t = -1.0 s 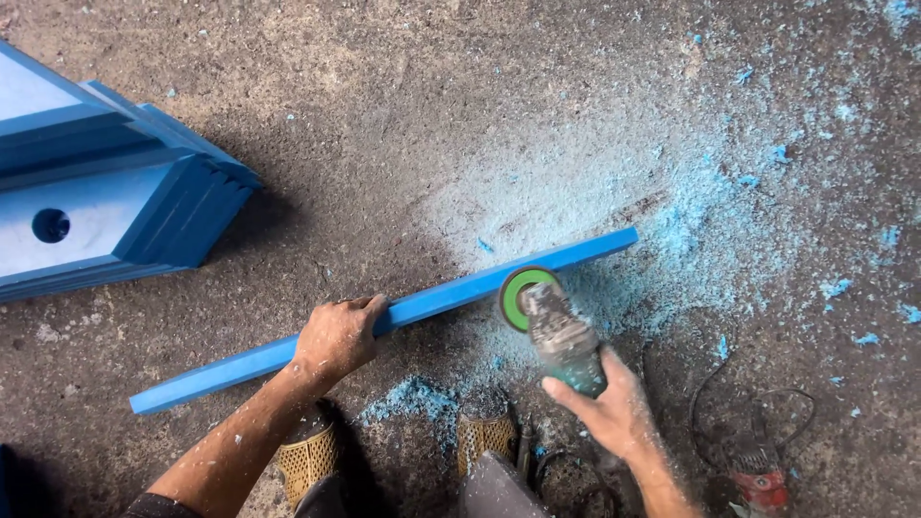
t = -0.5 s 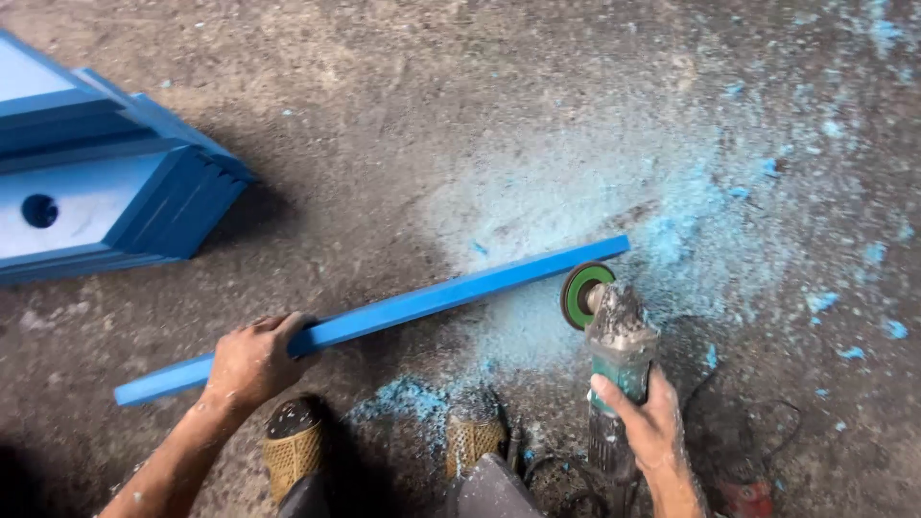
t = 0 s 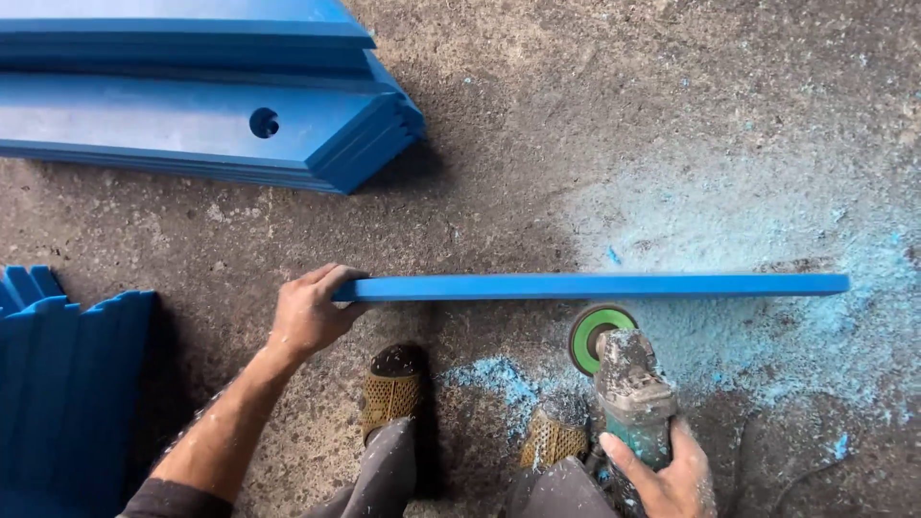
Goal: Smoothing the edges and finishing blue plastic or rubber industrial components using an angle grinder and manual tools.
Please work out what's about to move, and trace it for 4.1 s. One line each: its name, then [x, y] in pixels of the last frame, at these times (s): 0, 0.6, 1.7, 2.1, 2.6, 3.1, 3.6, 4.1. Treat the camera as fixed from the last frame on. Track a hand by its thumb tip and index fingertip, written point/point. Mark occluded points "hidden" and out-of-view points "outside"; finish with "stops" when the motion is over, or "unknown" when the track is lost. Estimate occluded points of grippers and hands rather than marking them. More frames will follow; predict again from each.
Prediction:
long blue plastic plank: [590, 286] [675, 284] [653, 287] [668, 284] [635, 290] [608, 292] [602, 299] [702, 296]
angle grinder with green disc: [630, 391] [522, 380] [724, 361] [582, 364] [508, 364] [492, 360] [568, 367] hidden
left hand: [369, 306]/[363, 283] [447, 326]/[450, 297] [446, 324]/[447, 295] [444, 332]/[445, 302] [433, 334]/[436, 303] [434, 334]/[435, 305] [436, 338]/[435, 307] [502, 352]/[500, 312]
right hand: [610, 444]/[629, 410] [512, 426]/[550, 378] [688, 392]/[707, 379] [566, 410]/[599, 377] [483, 414]/[527, 357] [479, 412]/[518, 343] [560, 423]/[596, 364] unknown

